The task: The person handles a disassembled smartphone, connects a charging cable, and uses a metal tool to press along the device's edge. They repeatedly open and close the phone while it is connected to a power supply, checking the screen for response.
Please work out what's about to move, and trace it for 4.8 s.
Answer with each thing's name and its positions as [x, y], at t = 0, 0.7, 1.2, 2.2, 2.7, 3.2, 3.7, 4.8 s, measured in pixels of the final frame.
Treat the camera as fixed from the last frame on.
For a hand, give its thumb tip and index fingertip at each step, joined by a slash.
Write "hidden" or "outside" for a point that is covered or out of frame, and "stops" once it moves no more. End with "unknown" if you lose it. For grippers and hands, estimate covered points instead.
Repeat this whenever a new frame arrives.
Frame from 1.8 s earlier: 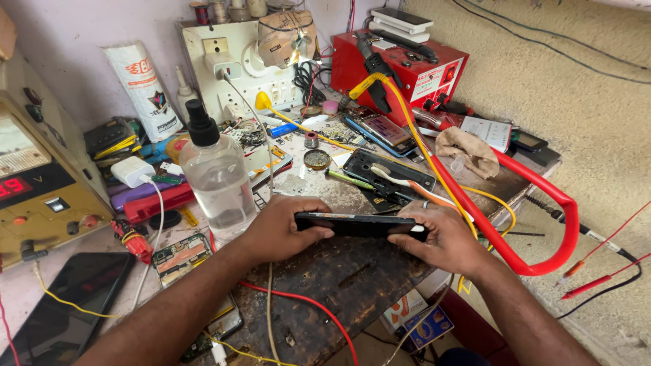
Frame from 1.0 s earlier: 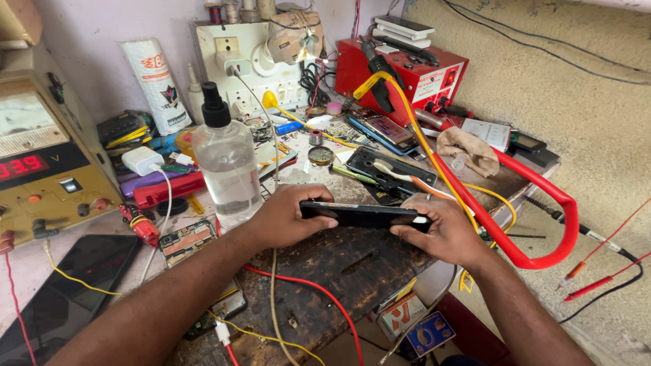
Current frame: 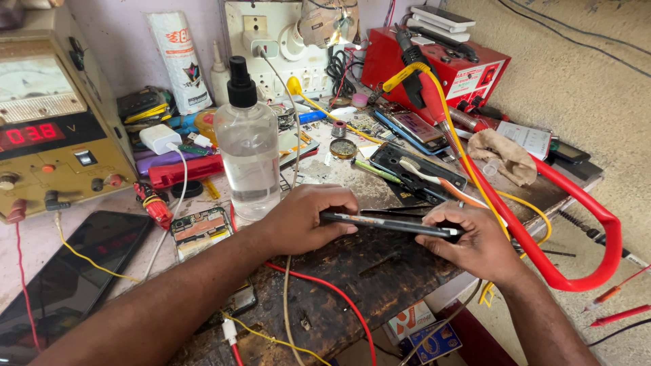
left hand: [353, 232]/[350, 214] [354, 225]/[349, 207] [355, 223]/[351, 204] [355, 225]/[347, 209] [356, 224]/[348, 203] stops

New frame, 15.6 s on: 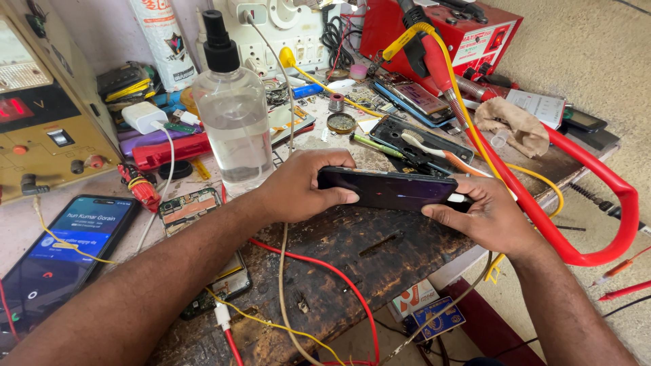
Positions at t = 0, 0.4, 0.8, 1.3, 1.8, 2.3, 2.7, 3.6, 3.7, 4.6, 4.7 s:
black smartphone with open back and attached charging cable: [387, 189] [387, 190] [387, 190] [387, 189] [386, 188] [375, 191] [363, 197] stops
left hand: [354, 200]/[348, 179] [354, 200]/[349, 178] [355, 200]/[349, 179] [355, 200]/[348, 179] [355, 197]/[350, 176] [347, 204]/[341, 179] [335, 212]/[329, 193] [109, 257]/[148, 230] outside/[52, 275] outside outside
right hand: [429, 215]/[428, 205] [428, 215]/[424, 201] [428, 215]/[424, 200] [428, 216]/[427, 204] [429, 214]/[428, 205] [416, 216]/[412, 205] [406, 217]/[400, 203] [407, 218]/[404, 206] stops

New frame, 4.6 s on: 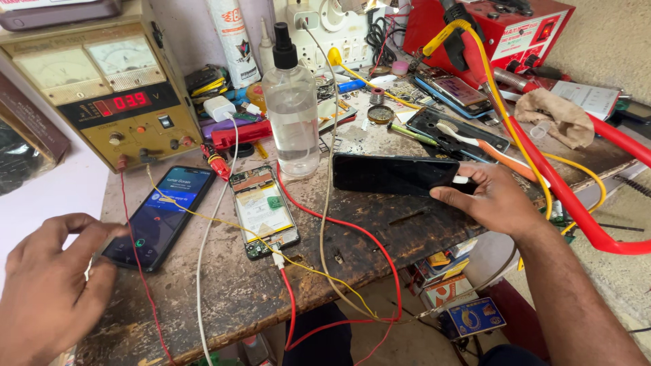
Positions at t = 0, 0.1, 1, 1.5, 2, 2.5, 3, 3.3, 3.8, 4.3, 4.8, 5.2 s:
left hand: [106, 268]/[120, 233] [103, 265]/[116, 224] [117, 261]/[133, 248] [122, 262]/[134, 253] [244, 179]/[256, 158] [374, 173]/[357, 126] [372, 180]/[370, 152] [372, 179]/[370, 152] [370, 181]/[370, 156] [369, 184]/[366, 165] [365, 189]/[378, 166] [366, 178]/[369, 146]
right hand: [434, 194]/[433, 187] [434, 195]/[433, 187] [430, 196]/[428, 189] [430, 194]/[430, 188] [431, 195]/[429, 187] [435, 195]/[428, 182] [435, 196]/[430, 184] [436, 196]/[435, 190] [434, 196]/[432, 186] [434, 200]/[436, 191] [452, 200]/[447, 175] [458, 195]/[453, 172]

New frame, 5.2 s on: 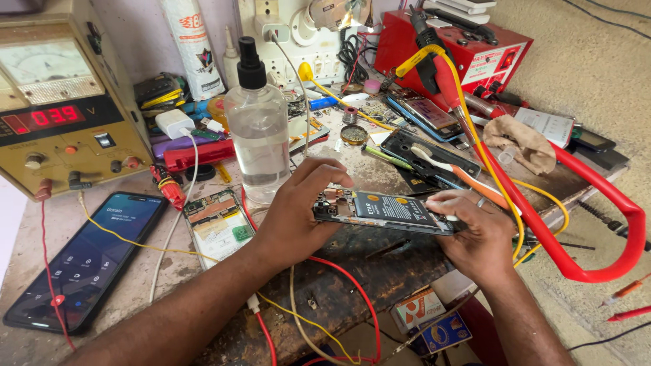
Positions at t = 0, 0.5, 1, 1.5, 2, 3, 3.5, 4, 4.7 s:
left hand: [345, 214]/[349, 181] [329, 225]/[353, 184] [332, 225]/[350, 202] [351, 229]/[346, 210] [352, 225]/[344, 209] [350, 222]/[340, 198] [349, 219]/[344, 197] [350, 222]/[341, 202] [351, 223]/[344, 207]
right hand: [437, 227]/[433, 205] [434, 219]/[434, 200] [429, 224]/[429, 204] [422, 230]/[422, 219] [419, 233]/[418, 220] [420, 235]/[415, 220] [416, 229]/[407, 215] [420, 230]/[413, 216] [420, 235]/[417, 219]

